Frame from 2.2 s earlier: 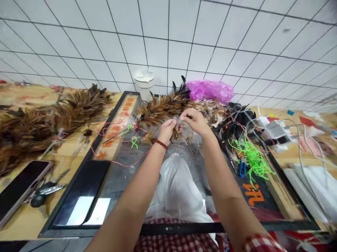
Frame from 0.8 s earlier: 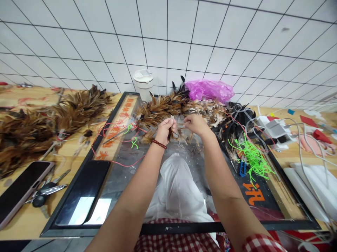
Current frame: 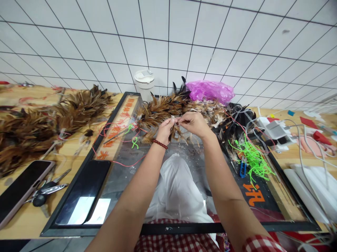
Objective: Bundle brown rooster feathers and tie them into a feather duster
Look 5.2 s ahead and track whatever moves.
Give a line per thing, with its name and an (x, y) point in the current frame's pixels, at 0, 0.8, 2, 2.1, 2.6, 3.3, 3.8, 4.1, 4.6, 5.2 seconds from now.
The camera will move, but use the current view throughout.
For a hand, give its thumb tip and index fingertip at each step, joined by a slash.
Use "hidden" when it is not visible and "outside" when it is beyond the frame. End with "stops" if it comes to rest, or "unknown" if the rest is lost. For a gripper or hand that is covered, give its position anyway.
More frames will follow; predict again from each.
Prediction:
left hand: (177, 119)/(176, 121) (179, 119)/(178, 123) (175, 119)/(175, 123) (175, 118)/(175, 122) (173, 118)/(174, 122) (176, 119)/(176, 122) (175, 117)/(174, 124) (179, 119)/(179, 124) (182, 122)/(182, 128) (173, 116)/(173, 123)
right hand: (180, 124)/(177, 124) (180, 119)/(181, 119) (185, 127)/(184, 126) (185, 124)/(184, 125) (180, 132)/(183, 133) (174, 120)/(178, 125) (173, 124)/(178, 125) (176, 118)/(178, 120) (179, 121)/(180, 122) (187, 142)/(182, 140)

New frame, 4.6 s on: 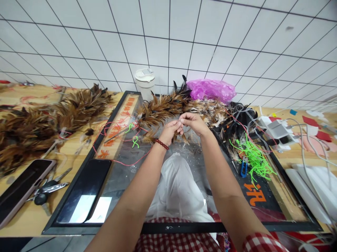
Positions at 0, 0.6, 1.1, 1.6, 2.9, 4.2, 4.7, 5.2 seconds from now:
left hand: (183, 121)/(182, 127) (174, 115)/(174, 122) (174, 116)/(174, 122) (171, 115)/(173, 120) (176, 116)/(176, 121) (174, 115)/(175, 121) (177, 117)/(177, 121) (174, 115)/(175, 120)
right hand: (180, 120)/(181, 121) (188, 142)/(183, 139) (182, 116)/(184, 118) (176, 121)/(178, 122) (179, 119)/(180, 121) (187, 123)/(184, 121) (185, 111)/(187, 114) (180, 127)/(180, 125)

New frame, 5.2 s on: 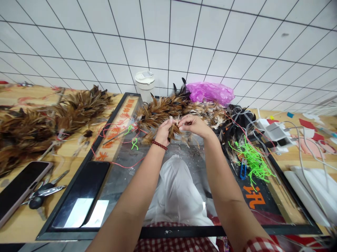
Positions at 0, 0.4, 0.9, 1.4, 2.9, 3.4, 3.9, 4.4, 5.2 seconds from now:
left hand: (174, 117)/(175, 122) (179, 120)/(179, 125) (175, 119)/(175, 122) (173, 118)/(174, 121) (179, 121)/(179, 125) (180, 122)/(180, 127) (182, 122)/(181, 128) (177, 120)/(177, 125) (180, 121)/(180, 127)
right hand: (179, 129)/(180, 127) (181, 116)/(182, 123) (178, 120)/(180, 121) (178, 125)/(176, 125) (179, 121)/(180, 124) (184, 116)/(184, 118) (176, 119)/(179, 122) (194, 136)/(194, 134) (182, 122)/(178, 118)

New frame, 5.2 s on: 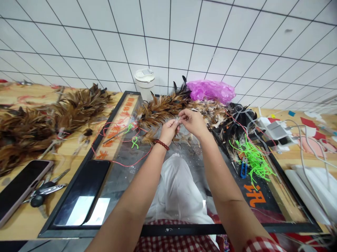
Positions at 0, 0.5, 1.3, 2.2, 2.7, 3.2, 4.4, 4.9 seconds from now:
left hand: (181, 120)/(180, 126) (182, 120)/(181, 127) (181, 119)/(183, 127) (173, 116)/(174, 121) (179, 119)/(180, 124) (178, 118)/(179, 123) (180, 120)/(180, 125) (175, 116)/(175, 121)
right hand: (183, 121)/(178, 117) (184, 117)/(182, 119) (182, 120)/(181, 122) (186, 120)/(183, 121) (183, 121)/(179, 118) (185, 120)/(184, 122) (184, 119)/(183, 119) (183, 132)/(185, 132)

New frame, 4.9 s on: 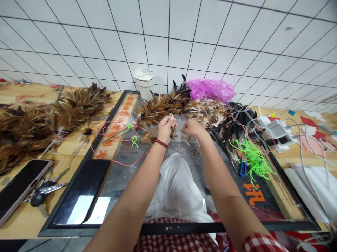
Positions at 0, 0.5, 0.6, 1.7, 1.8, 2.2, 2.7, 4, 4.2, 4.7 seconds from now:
small bunch of brown feathers: (172, 127) (172, 126) (173, 126) (172, 127) (173, 126) (176, 128) (164, 124) (173, 127) (174, 127) (176, 127)
left hand: (174, 116)/(175, 121) (174, 116)/(175, 120) (175, 116)/(175, 120) (174, 116)/(174, 119) (176, 117)/(176, 121) (181, 119)/(181, 126) (164, 112)/(167, 120) (174, 115)/(175, 120) (177, 116)/(178, 122) (179, 118)/(180, 124)
right hand: (183, 131)/(184, 131) (179, 119)/(180, 120) (178, 122)/(179, 123) (176, 119)/(178, 121) (178, 115)/(178, 115) (177, 117)/(179, 120) (177, 129)/(177, 126) (177, 117)/(177, 119) stops

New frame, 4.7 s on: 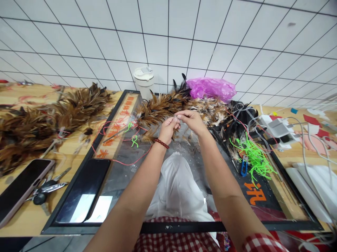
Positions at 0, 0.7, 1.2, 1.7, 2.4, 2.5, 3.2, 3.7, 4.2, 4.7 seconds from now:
left hand: (178, 117)/(179, 123) (177, 116)/(177, 124) (178, 116)/(178, 123) (178, 117)/(178, 124) (177, 116)/(178, 123) (177, 116)/(178, 123) (179, 118)/(179, 124) (175, 116)/(176, 121) (172, 114)/(173, 120) (175, 115)/(176, 122)
right hand: (177, 117)/(175, 116) (184, 119)/(182, 118) (189, 123)/(187, 124) (187, 118)/(188, 119) (182, 119)/(180, 120) (183, 118)/(180, 119) (185, 121)/(185, 122) (182, 130)/(181, 131) (178, 125)/(177, 125) (182, 116)/(181, 118)

